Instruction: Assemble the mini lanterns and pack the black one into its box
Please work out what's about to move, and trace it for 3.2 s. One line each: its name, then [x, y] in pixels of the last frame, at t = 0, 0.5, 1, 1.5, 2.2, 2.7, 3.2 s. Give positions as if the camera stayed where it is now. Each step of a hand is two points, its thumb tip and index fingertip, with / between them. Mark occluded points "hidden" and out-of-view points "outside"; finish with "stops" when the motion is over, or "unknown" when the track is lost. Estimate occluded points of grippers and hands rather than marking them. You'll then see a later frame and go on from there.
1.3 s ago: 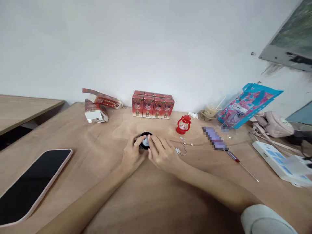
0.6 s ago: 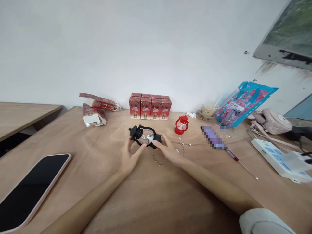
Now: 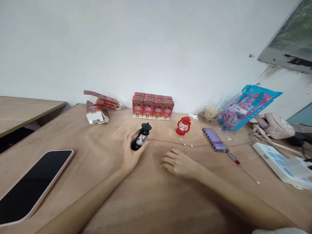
black mini lantern: [141, 137] [146, 142] [149, 145] [152, 148] stops
thin wire lantern handle: [159, 162] [163, 142] [164, 141] [165, 136] [162, 131] stops
left hand: [146, 142]/[139, 131] [146, 142]/[144, 141] [149, 145]/[145, 145] [153, 151]/[148, 146] [154, 152]/[149, 147] [153, 152]/[148, 147] [153, 151]/[146, 148]
right hand: [165, 165]/[167, 167] [172, 132]/[172, 136] [168, 126]/[169, 130] [168, 129]/[169, 132] [169, 130]/[165, 130] [168, 130]/[162, 130] [167, 128]/[163, 128]

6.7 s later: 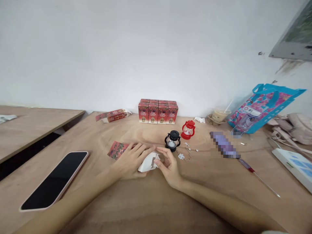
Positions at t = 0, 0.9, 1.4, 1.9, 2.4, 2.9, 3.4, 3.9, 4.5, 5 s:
black mini lantern: [173, 141] [173, 141] [173, 141] [173, 141] [173, 141] [171, 142] [167, 143] [154, 138] [150, 137] [150, 139]
red cardboard lantern box: [137, 157] [137, 155] [139, 156] [142, 160] [145, 150] [146, 151] [148, 151] [150, 152] stops
left hand: [146, 169]/[155, 150] [153, 161]/[151, 154] [152, 164]/[150, 155] [155, 174]/[154, 168] [142, 153]/[132, 134] [145, 159]/[139, 134] [149, 164]/[144, 141] [152, 165]/[140, 146] [151, 162]/[143, 139] [152, 163]/[143, 142]
right hand: [155, 161]/[157, 150] [155, 159]/[155, 152] [152, 162]/[158, 155] [150, 173]/[153, 149] [149, 174]/[146, 163] [170, 149]/[175, 135] [179, 143]/[180, 113] [154, 140]/[166, 116] [147, 143]/[145, 132] [148, 143]/[146, 133]

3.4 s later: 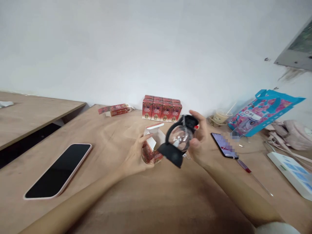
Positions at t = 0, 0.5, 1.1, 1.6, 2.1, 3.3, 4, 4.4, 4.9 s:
black mini lantern: [179, 139] [164, 134] [158, 133] [157, 135] [163, 139] [162, 149] hidden hidden hidden
red cardboard lantern box: [153, 147] [155, 148] [157, 149] [157, 149] [160, 150] [161, 153] [160, 152] [180, 129] [183, 114]
left hand: [153, 159]/[150, 137] [156, 161]/[146, 142] [156, 158]/[150, 135] [156, 158]/[149, 137] [157, 161]/[157, 135] [158, 155]/[151, 136] [158, 159]/[149, 137] [156, 153]/[150, 136] [152, 152]/[153, 152]
right hand: [192, 140]/[190, 112] [163, 136]/[175, 114] [154, 138]/[153, 128] [155, 139]/[153, 129] [162, 148]/[156, 137] [167, 144]/[161, 140] [165, 157]/[158, 149] [183, 133]/[192, 112] unknown

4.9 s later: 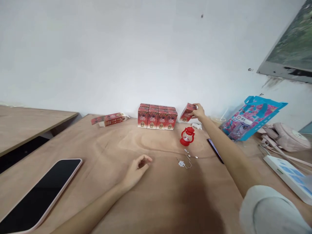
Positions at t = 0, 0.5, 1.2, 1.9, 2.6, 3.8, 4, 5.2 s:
red mini lantern: [187, 136] [187, 136] [155, 184] [148, 160] [152, 166] stops
red cardboard lantern box: [180, 123] [181, 116] stops
silver button battery: [196, 157] [196, 157] [196, 157] [198, 157] [158, 165] hidden hidden hidden
silver button battery: [189, 155] [189, 155] [189, 155] [189, 155] [189, 155] [189, 155] [189, 155] [158, 164]
left hand: [150, 164]/[151, 164] [151, 165]/[152, 164] [155, 178]/[156, 163] [153, 163]/[146, 153] [154, 170]/[151, 157] stops

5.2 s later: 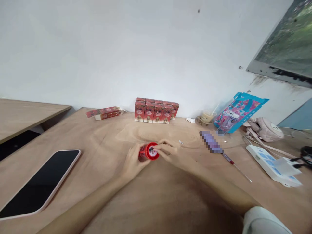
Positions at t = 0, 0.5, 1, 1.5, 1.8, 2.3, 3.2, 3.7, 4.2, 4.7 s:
small white battery cover: [176, 153] [176, 153] [176, 153] [176, 153] [176, 153] [176, 153] [158, 146] [152, 149] stops
silver button battery: [180, 142] [180, 142] [169, 140] [153, 148] [153, 150] hidden hidden hidden hidden hidden
right hand: [158, 149]/[153, 149] [182, 142]/[182, 144] [171, 141]/[170, 142] [158, 152]/[153, 149] [156, 155]/[153, 151] [167, 145]/[162, 138] [160, 151]/[160, 149] [158, 151]/[153, 151] [156, 153]/[151, 153] [156, 157]/[150, 155]

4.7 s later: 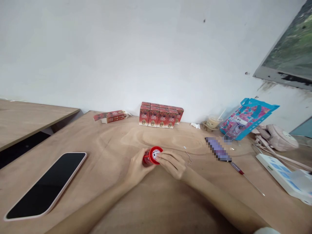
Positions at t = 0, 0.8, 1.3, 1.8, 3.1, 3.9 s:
right hand: [161, 163]/[155, 160] [159, 168]/[157, 161] [154, 167]/[155, 154] [159, 160]/[158, 155] [184, 147]/[184, 146] [186, 144]/[185, 145]

